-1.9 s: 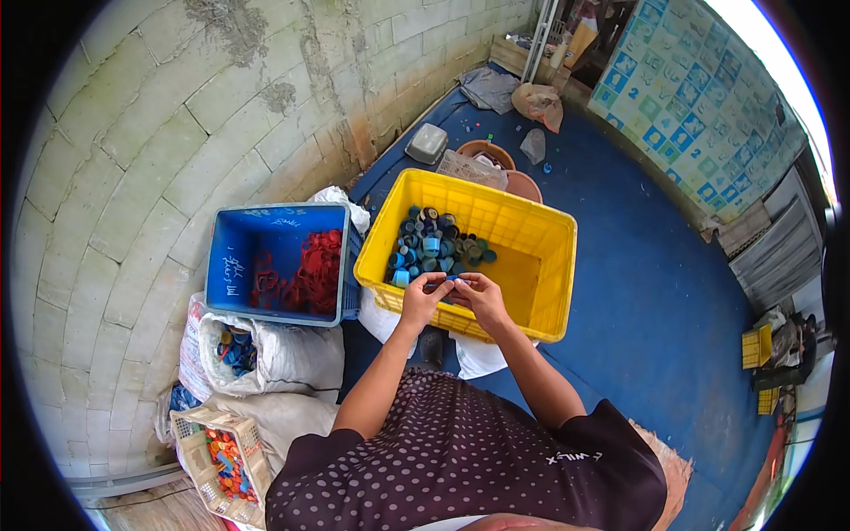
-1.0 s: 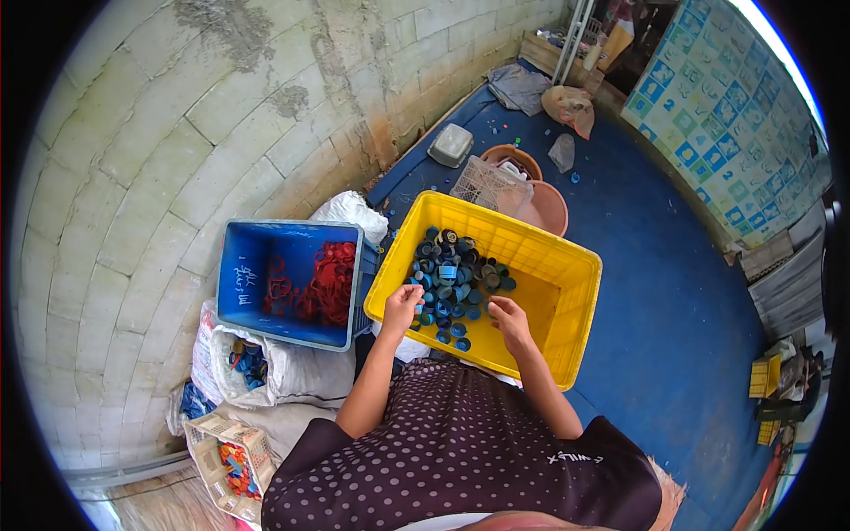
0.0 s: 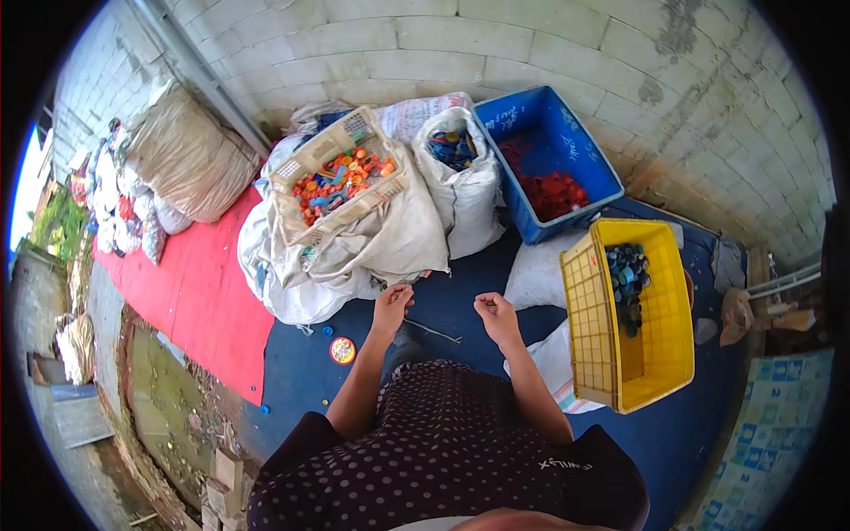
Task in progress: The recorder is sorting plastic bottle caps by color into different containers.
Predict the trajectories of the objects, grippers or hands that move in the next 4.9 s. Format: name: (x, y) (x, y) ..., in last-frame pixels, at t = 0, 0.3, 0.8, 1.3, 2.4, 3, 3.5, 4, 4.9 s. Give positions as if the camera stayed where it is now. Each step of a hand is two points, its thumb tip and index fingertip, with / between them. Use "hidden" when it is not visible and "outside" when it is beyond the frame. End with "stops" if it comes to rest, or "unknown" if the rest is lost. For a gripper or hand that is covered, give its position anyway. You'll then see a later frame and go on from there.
large blue bottle cap: hidden hidden hidden (331, 220) (331, 220) (320, 210) (309, 197) (308, 193) (328, 186)
left hand: (410, 290)/(411, 289) (337, 286)/(340, 286) (292, 279)/(297, 279) (296, 262)/(301, 263) (325, 245)/(327, 246) (315, 210)/(313, 212) (301, 196)/(304, 196) (308, 190)/(304, 186) (315, 197)/(314, 189)
right hand: (476, 302)/(478, 300) (402, 269)/(406, 269) (341, 244)/(346, 243) (339, 218)/(343, 218) (347, 189)/(352, 187) (323, 199)/(327, 194) (313, 187)/(307, 191) (317, 185)/(312, 186) (328, 177)/(329, 181)

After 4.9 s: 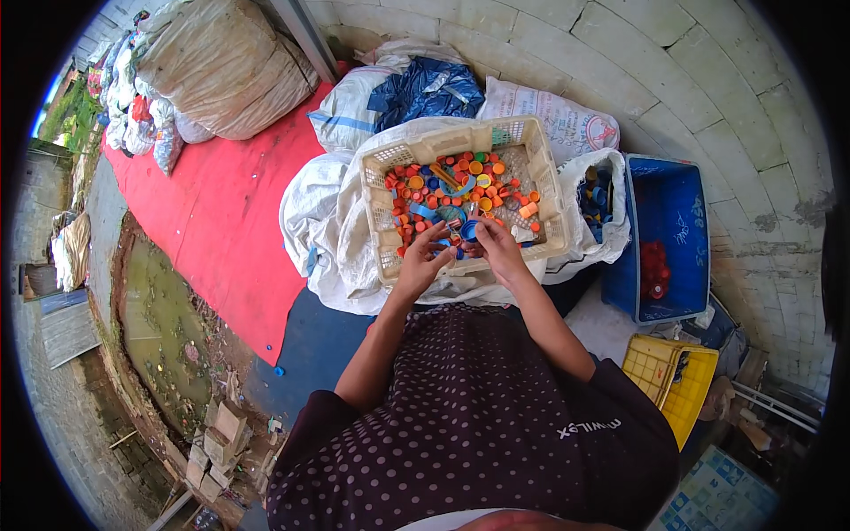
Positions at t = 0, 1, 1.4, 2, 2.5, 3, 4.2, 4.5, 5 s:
large blue bottle cap: (469, 231) (379, 249) (378, 241) (362, 247) (412, 222) (444, 234) (426, 242) (398, 250) (435, 246)
dark blue bottle cap: (433, 183) (433, 183) (428, 181) (429, 186) (473, 181) (460, 233) hidden hidden hidden
left hand: (451, 247)/(444, 223) (390, 255)/(374, 248) (386, 251)/(370, 240) (371, 253)/(357, 248) (422, 233)/(407, 220) (450, 252)/(439, 223) (429, 255)/(421, 233) (402, 258)/(394, 244) (438, 254)/(430, 238)
right hand: (478, 225)/(470, 221) (466, 220)/(467, 212) (439, 192)/(441, 180) (437, 196)/(447, 184) (483, 183)/(490, 176) (464, 249)/(457, 207) (495, 191)/(493, 168) (518, 242)/(516, 240) (528, 241)/(524, 239)

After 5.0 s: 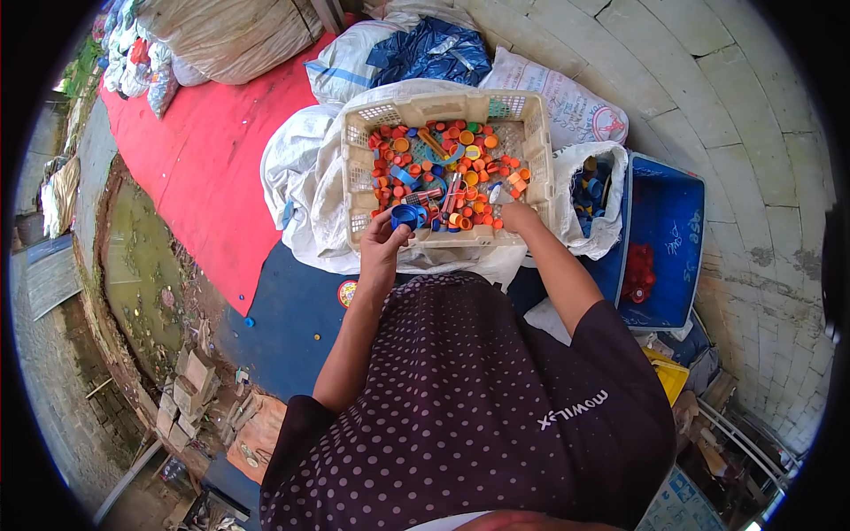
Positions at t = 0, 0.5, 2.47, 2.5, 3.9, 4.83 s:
large blue bottle cap: (404, 218) (417, 227) (604, 419) (609, 418) hidden hidden
left hand: (406, 226)/(401, 209) (420, 237)/(412, 213) (593, 416)/(607, 409) (598, 415)/(613, 408) (644, 373)/(647, 359) (587, 345)/(586, 332)
right hand: (509, 220)/(506, 218) (462, 209)/(467, 195) (601, 426)/(606, 422) (607, 424)/(612, 421) (640, 383)/(639, 384) (625, 360)/(629, 353)

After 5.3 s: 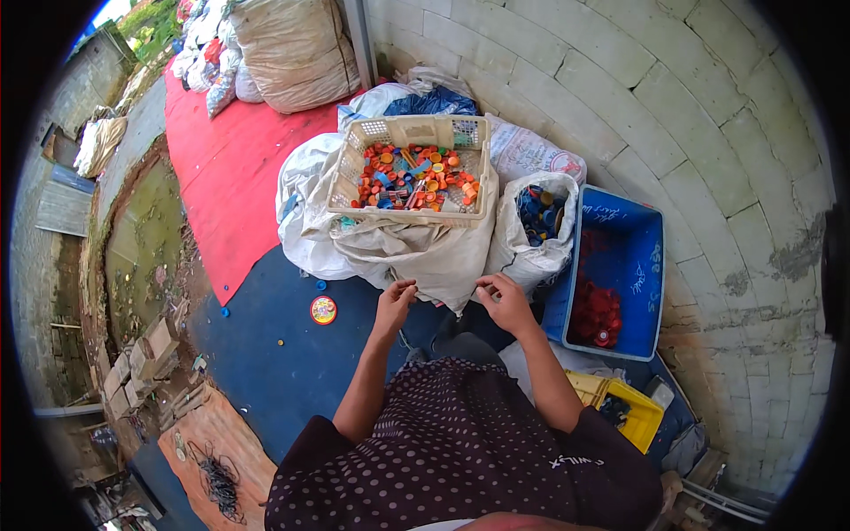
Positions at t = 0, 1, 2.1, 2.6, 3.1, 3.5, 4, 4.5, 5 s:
blue bottle cap: hidden hidden (386, 202) (362, 194) (392, 183) (420, 184) (425, 179) (421, 183) (408, 178)
left hand: (413, 287)/(415, 281) (367, 186)/(363, 186) (380, 205)/(380, 205) (359, 197)/(359, 198) (392, 187)/(391, 189) (430, 191)/(425, 192) (425, 187)/(427, 179) (423, 191)/(423, 180) (405, 186)/(407, 167)
right hand: (482, 291)/(482, 284) (477, 216)/(474, 212) (422, 229)/(420, 227) (423, 231)/(424, 231) (421, 196)/(427, 191) (436, 187)/(443, 175) (434, 182)/(437, 175) (446, 185)/(452, 176) (406, 182)/(410, 177)

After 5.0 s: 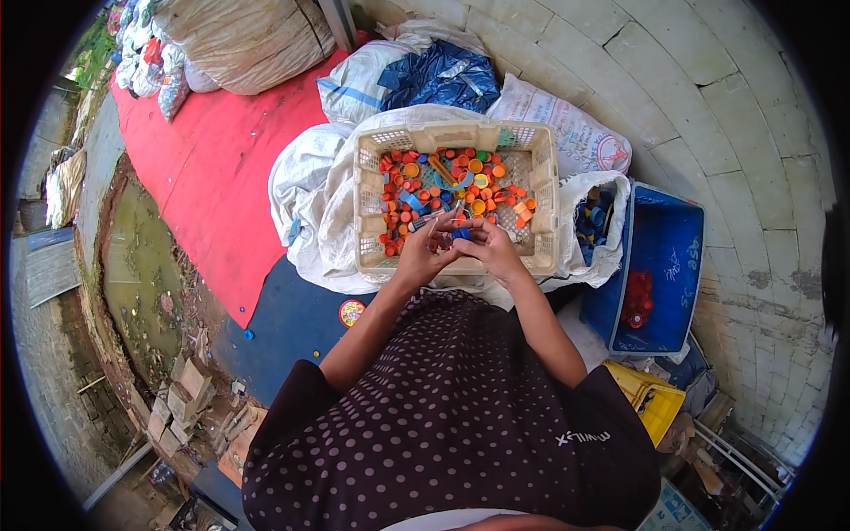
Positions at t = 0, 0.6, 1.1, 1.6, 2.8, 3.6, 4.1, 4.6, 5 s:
blue bottle cap: (461, 234) (412, 235) (396, 234) (515, 314) (570, 463) (663, 420) hidden hidden hidden
small blue bottle cap: hidden hidden (469, 207) (524, 317) (568, 466) (662, 422) hidden hidden hidden
left hand: (461, 248)/(457, 218) (422, 247)/(416, 230) (401, 245)/(395, 227) (508, 327)/(518, 305) (565, 470)/(575, 460) (661, 422)/(661, 414) (647, 410)/(647, 399) (606, 451)/(605, 443) (580, 442)/(579, 432)
right hand: (460, 241)/(460, 226) (440, 213)/(444, 223) (468, 214)/(475, 209) (521, 328)/(529, 306) (564, 468)/(568, 461) (662, 426)/(663, 424) (638, 431)/(639, 426) (609, 458)/(610, 452) (573, 457)/(576, 451)

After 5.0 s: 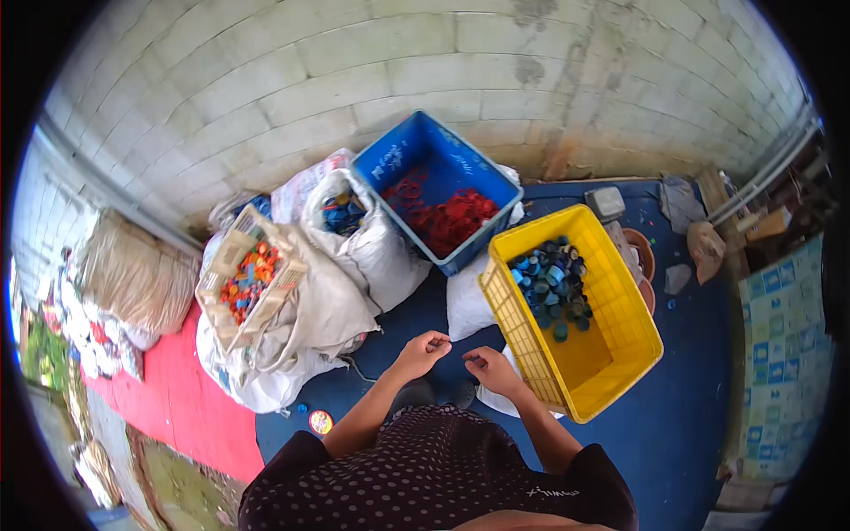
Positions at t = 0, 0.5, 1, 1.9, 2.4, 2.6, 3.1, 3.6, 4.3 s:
navy bottle cap: hidden hidden hidden hidden (258, 310) (254, 311) (223, 327) (222, 348) (222, 316)
navy bottle cap: hidden hidden hidden hidden hidden hidden hidden (270, 284) (248, 291)
left hand: (449, 346)/(447, 340) (316, 378)/(316, 370) (241, 373)/(244, 371) (248, 310)/(250, 307) (259, 311)/(259, 312) (254, 310)/(254, 313) (219, 329)/(225, 331) (219, 350)/(225, 351) (217, 319)/(223, 321)
right hand: (468, 365)/(466, 358) (326, 366)/(327, 361) (264, 355)/(266, 350) (257, 288)/(259, 285) (257, 303)/(261, 299) (253, 301)/(256, 297) (280, 299)/(282, 295) (271, 289)/(273, 279) (247, 290)/(252, 291)

